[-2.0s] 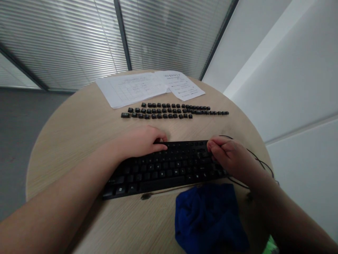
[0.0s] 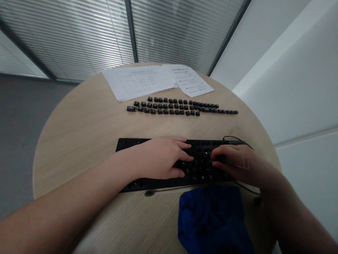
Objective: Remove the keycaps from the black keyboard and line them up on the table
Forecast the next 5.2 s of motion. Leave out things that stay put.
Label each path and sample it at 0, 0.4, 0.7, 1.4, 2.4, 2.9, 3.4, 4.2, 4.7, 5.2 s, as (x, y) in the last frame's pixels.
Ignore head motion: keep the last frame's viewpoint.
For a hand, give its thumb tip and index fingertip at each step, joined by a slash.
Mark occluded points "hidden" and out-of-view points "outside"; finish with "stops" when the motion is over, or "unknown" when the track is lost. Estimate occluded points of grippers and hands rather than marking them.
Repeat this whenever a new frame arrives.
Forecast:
keycap puller with black handle: (223, 159) (225, 152) (247, 138) (225, 156) (218, 159) (239, 155) hidden hidden hidden (266, 125)
small black keycap: (206, 155) (207, 155) (218, 149) (195, 146) (186, 143) (187, 137) (199, 158) (206, 114) (200, 114) (204, 114)
left hand: (182, 175)/(192, 160) (181, 175)/(192, 160) (182, 174)/(193, 160) (196, 152)/(199, 147) (187, 151)/(185, 148) (186, 144)/(191, 137) (200, 166)/(201, 146) (171, 137)/(172, 136) (172, 141)/(173, 140) (171, 141)/(172, 141)
right hand: (214, 160)/(211, 159) (214, 156)/(212, 156) (229, 143)/(229, 144) (221, 163)/(212, 157) (218, 167)/(205, 166) (233, 150)/(217, 143) (200, 160)/(195, 153) (206, 115)/(204, 114) (201, 116)/(198, 114) (283, 102)/(242, 113)

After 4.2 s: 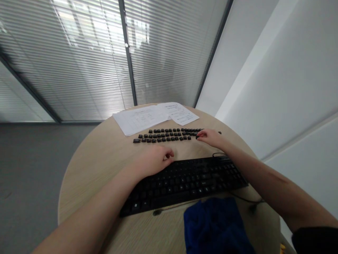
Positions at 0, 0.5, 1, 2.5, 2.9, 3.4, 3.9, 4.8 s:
keycap puller with black handle: hidden hidden (234, 141) (220, 162) (219, 163) (219, 164) (219, 165) (233, 157)
left hand: (172, 159)/(173, 159) (173, 162)/(173, 162) (172, 162)/(173, 163) (169, 166)/(171, 165) (168, 166)/(171, 166) (169, 165)/(171, 165) (189, 182)/(194, 170) (191, 190)/(194, 176)
right hand: (198, 138)/(196, 137) (194, 139)/(192, 138) (236, 126)/(219, 134) (213, 158)/(215, 167) (212, 158)/(214, 167) (208, 161)/(213, 171) (212, 170)/(211, 171) (226, 160)/(226, 161)

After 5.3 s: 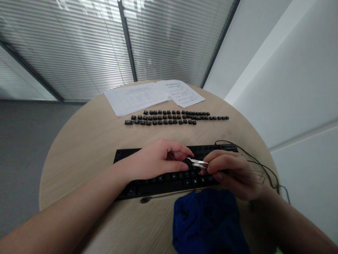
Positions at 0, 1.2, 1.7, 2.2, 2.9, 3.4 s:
keycap puller with black handle: (220, 168) (211, 167) (211, 167) (215, 166) (217, 170) (216, 169)
wide black keycap: (188, 162) (179, 150) (177, 147) (177, 152) (197, 162) (200, 161)
left hand: (189, 168)/(194, 161) (178, 160)/(183, 150) (177, 156)/(181, 144) (179, 161)/(189, 150) (191, 165)/(207, 164) (188, 168)/(195, 174)
right hand: (212, 176)/(209, 179) (217, 180)/(203, 180) (208, 181)/(204, 178) (222, 174)/(203, 163) (198, 169)/(199, 160) (198, 167)/(195, 161)

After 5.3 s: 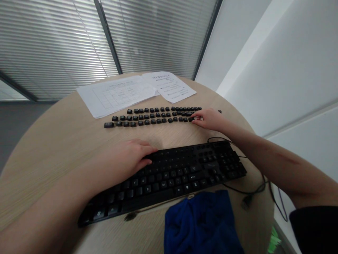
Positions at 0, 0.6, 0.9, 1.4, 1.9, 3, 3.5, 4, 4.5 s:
keycap puller with black handle: hidden hidden (253, 130) (225, 153) (220, 154) (221, 159) (222, 158) (214, 157) (242, 152)
left hand: (150, 160)/(158, 157) (149, 161)/(159, 156) (150, 160)/(158, 156) (151, 160)/(157, 156) (151, 160)/(158, 157) (160, 163)/(169, 154) (172, 184)/(181, 169) stops
right hand: (193, 122)/(191, 119) (198, 116)/(195, 116) (272, 108)/(236, 121) (217, 150)/(220, 160) (216, 142)/(215, 155) (209, 163)/(210, 167) (218, 148)/(217, 161) (207, 150)/(213, 165) (240, 137)/(236, 154)

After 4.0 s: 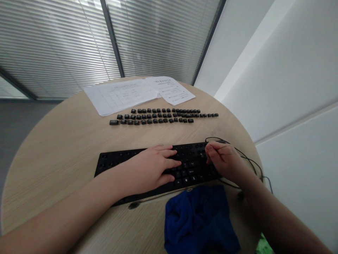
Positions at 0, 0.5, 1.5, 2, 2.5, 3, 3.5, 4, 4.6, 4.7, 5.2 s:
keycap puller with black handle: (211, 152) (236, 146) (199, 175) (203, 173) (217, 166) hidden hidden hidden hidden hidden (239, 116)
small black keycap: hidden (212, 146) (166, 156) (172, 150) (165, 144) (181, 164) (208, 119) (196, 119) stops
left hand: (173, 178)/(181, 164) (173, 178)/(181, 165) (175, 162)/(177, 157) (176, 161)/(179, 153) (167, 149)/(175, 140) (182, 166)/(182, 170) (163, 156)/(167, 146) (159, 159)/(165, 147) (160, 159)/(165, 147) (159, 159)/(165, 146) (150, 157)/(157, 145)
right hand: (205, 146)/(210, 159) (234, 133)/(230, 149) (203, 193)/(192, 189) (216, 195)/(193, 185) (207, 166)/(194, 151) (187, 163)/(179, 157) (205, 124)/(203, 120) (196, 121)/(193, 119) (198, 119)/(196, 117) (204, 110)/(201, 112) (240, 99)/(229, 116)

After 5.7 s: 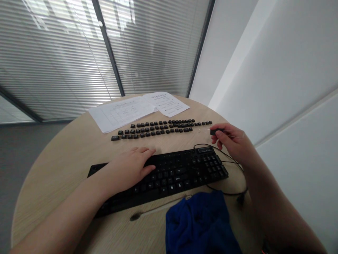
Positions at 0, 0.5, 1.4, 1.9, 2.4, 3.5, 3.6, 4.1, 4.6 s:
keycap puller with black handle: (217, 132) (206, 148) (203, 153) (203, 154) (201, 154) (199, 156) (199, 156) (203, 154) (204, 154)
left hand: (153, 165)/(156, 151) (154, 166)/(167, 162) (155, 166)/(168, 162) (155, 166)/(168, 163) (155, 166)/(168, 163) (156, 165)/(168, 163) (155, 165)/(168, 162) (157, 165)/(168, 163) (161, 168)/(168, 163)
right hand: (213, 133)/(209, 130) (203, 147)/(202, 154) (200, 152)/(200, 160) (200, 151)/(200, 159) (198, 151)/(198, 159) (195, 155)/(198, 162) (196, 157)/(198, 162) (199, 152)/(200, 160) (199, 151)/(200, 159)

